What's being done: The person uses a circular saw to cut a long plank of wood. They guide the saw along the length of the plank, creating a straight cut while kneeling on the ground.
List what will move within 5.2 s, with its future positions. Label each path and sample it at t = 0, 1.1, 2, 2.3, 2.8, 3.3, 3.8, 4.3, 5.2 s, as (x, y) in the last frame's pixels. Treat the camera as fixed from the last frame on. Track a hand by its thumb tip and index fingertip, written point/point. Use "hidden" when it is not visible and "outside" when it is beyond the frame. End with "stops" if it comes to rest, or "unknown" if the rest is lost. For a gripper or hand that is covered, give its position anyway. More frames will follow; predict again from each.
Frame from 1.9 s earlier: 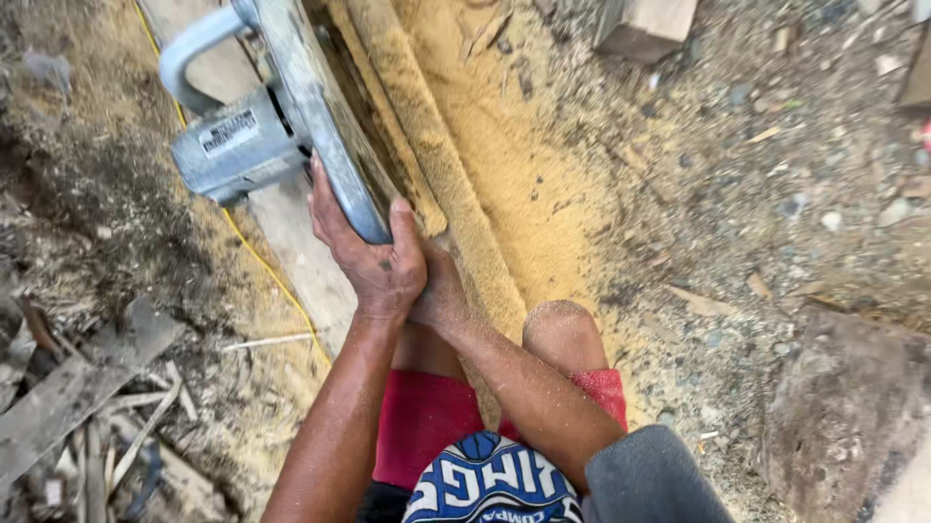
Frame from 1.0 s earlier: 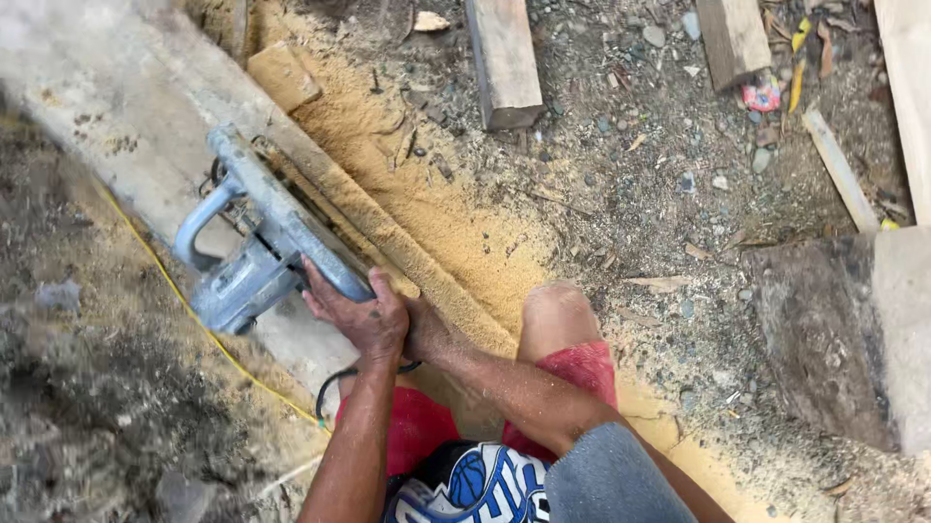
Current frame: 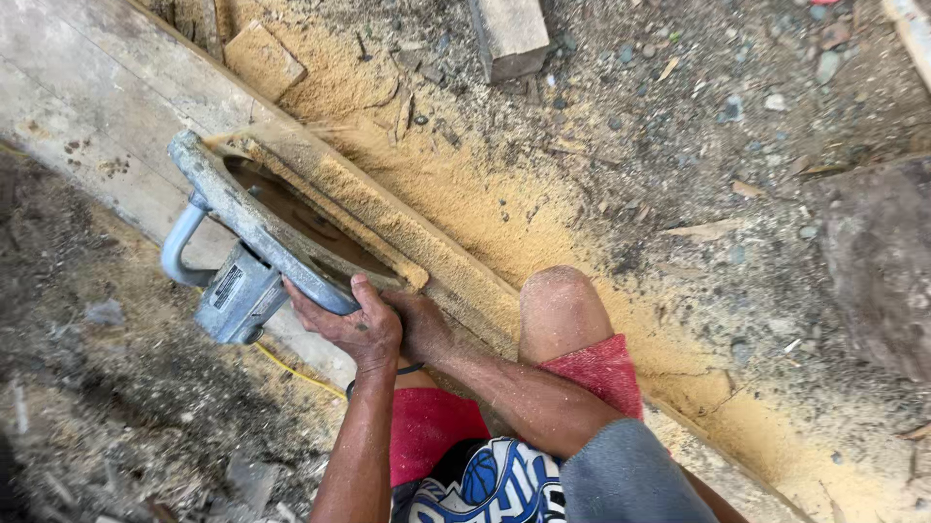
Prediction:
grey circular saw: (265, 244) (271, 232) (263, 228) (260, 226) (256, 224) (253, 220) (249, 216) stops
left hand: (362, 282)/(289, 282) (345, 274)/(276, 266) (339, 269)/(270, 262) (337, 266)/(266, 259) (332, 263)/(261, 255) (328, 258)/(257, 251) (323, 256)/(252, 246) (318, 253)/(248, 245) (314, 249)/(239, 240)
right hand: (369, 328)/(368, 307) (369, 335)/(368, 304) (362, 327)/(363, 299) (362, 325)/(360, 295) (356, 318)/(356, 291) (351, 314)/(354, 289) (349, 315)/(350, 287) (345, 313)/(346, 285) (341, 311)/(340, 281)

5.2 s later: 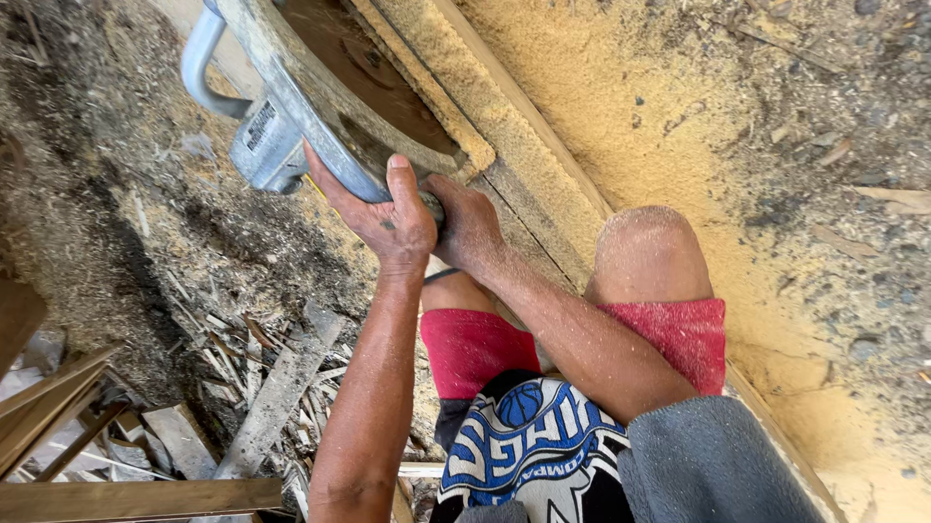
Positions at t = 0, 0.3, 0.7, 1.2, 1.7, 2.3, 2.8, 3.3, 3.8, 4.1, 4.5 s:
grey circular saw: (311, 93) (306, 100) (303, 105) (298, 99) (297, 99) (294, 96) (295, 97) (295, 92) (292, 88) (287, 87) (284, 83)
left hand: (395, 162)/(305, 138) (374, 132)/(279, 105) (361, 112)/(279, 94) (355, 115)/(282, 95) (350, 117)/(278, 94) (348, 112)/(278, 91) (350, 111)/(278, 92) (349, 107)/(274, 84) (341, 102)/(266, 78) (337, 98)/(260, 76) (333, 94)/(255, 71)
right hand: (416, 227)/(420, 191) (421, 227)/(423, 187) (424, 221)/(422, 173) (420, 221)/(420, 179) (422, 222)/(420, 179) (422, 220)/(424, 175) (422, 221)/(425, 178) (418, 215)/(422, 170) (415, 210)/(417, 167) (412, 207)/(414, 165) (407, 202)/(410, 160)

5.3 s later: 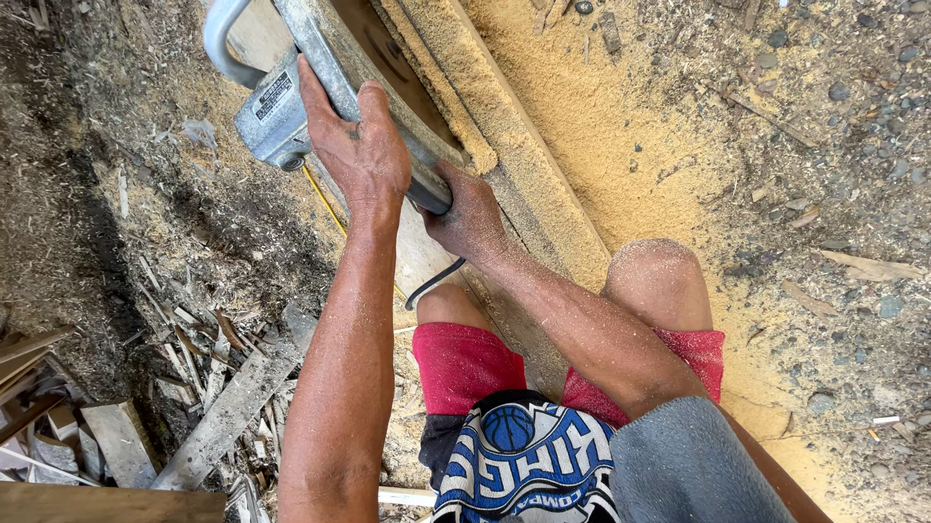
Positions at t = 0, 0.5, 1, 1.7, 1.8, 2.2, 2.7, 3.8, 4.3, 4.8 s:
grey circular saw: (326, 78) (327, 77) (324, 75) (322, 68) (320, 65) (318, 59) (326, 47) (317, 50) (314, 39) (299, 61)
left hand: (371, 94)/(297, 58) (372, 91)/(297, 57) (368, 86)/(294, 49) (361, 76)/(283, 36) (360, 76)/(284, 36) (351, 70)/(280, 25) (345, 65)/(272, 26) (336, 56)/(264, 20) (339, 52)/(264, 13) (356, 58)/(277, 22)
right hand: (422, 207)/(427, 171) (420, 206)/(427, 169) (417, 203)/(424, 165) (412, 197)/(421, 159) (410, 196)/(420, 157) (406, 190)/(415, 152) (411, 195)/(421, 153) (406, 192)/(418, 150) (409, 184)/(416, 145) (416, 182)/(422, 141)

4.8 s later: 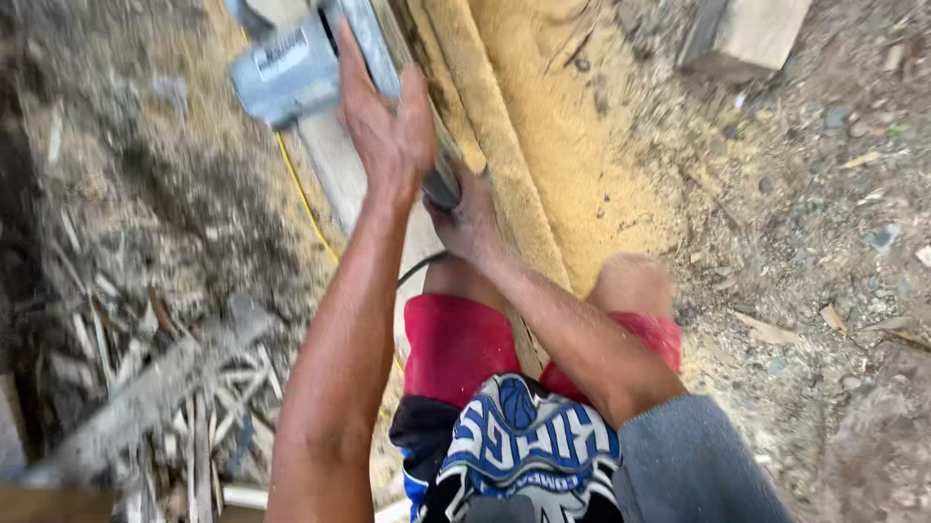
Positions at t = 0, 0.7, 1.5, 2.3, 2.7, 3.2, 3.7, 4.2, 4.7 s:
grey circular saw: (346, 64) (326, 29) outside outside outside outside outside outside outside
left hand: (411, 79)/(338, 25) (418, 79)/(335, 21) (403, 59)/outside (391, 41)/outside (388, 38)/outside (383, 28)/outside (377, 24)/outside (379, 22)/outside (379, 18)/outside
right hand: (428, 197)/(441, 160) (424, 201)/(435, 169) (417, 186)/(432, 166) (408, 175)/(425, 149) (406, 174)/(424, 147) (402, 166)/(420, 137) (399, 162)/(418, 130) (399, 160)/(417, 128) (398, 152)/(416, 124)

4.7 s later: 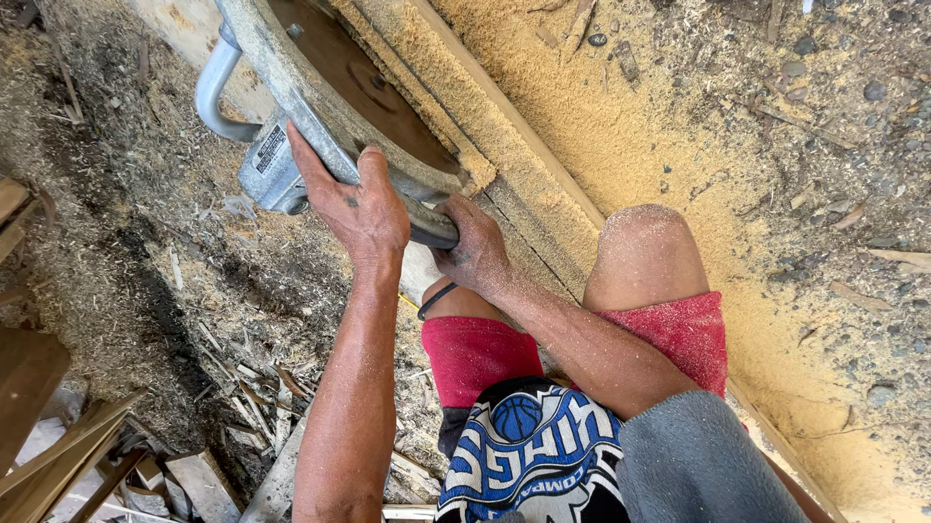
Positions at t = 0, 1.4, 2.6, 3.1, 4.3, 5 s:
grey circular saw: (305, 105) (297, 98) (293, 98) (288, 93) stops
left hand: (370, 157)/(287, 120) (356, 142)/(273, 107) (355, 141)/(268, 102) (349, 135)/(261, 98) (338, 96)/(273, 84) (339, 105)/(268, 98)
right hand: (429, 241)/(437, 213) (417, 233)/(426, 202) (414, 232)/(423, 203) (409, 229)/(419, 199) (405, 214)/(413, 176) (403, 215)/(407, 181)

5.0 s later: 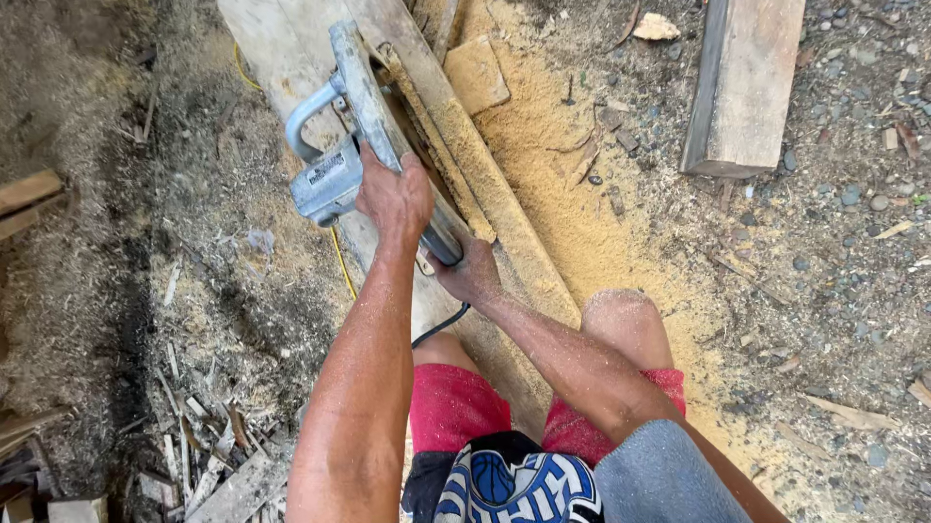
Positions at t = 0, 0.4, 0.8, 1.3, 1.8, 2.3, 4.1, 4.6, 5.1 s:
grey circular saw: (371, 142) (369, 144) (368, 144) (367, 137) (372, 137) (366, 137) (450, 213) (453, 212) (372, 157)
left hand: (411, 160)/(357, 144) (410, 161)/(357, 144) (407, 159)/(363, 135) (405, 153)/(353, 134) (402, 150)/(368, 128) (400, 148)/(360, 126) unknown
right hand: (428, 258)/(438, 233) (428, 256)/(437, 233) (429, 256)/(438, 232) (425, 250)/(437, 232) (424, 251)/(436, 233) (423, 249)/(433, 223) (429, 230)/(435, 219) (433, 227)/(436, 221) (424, 228)/(427, 203)

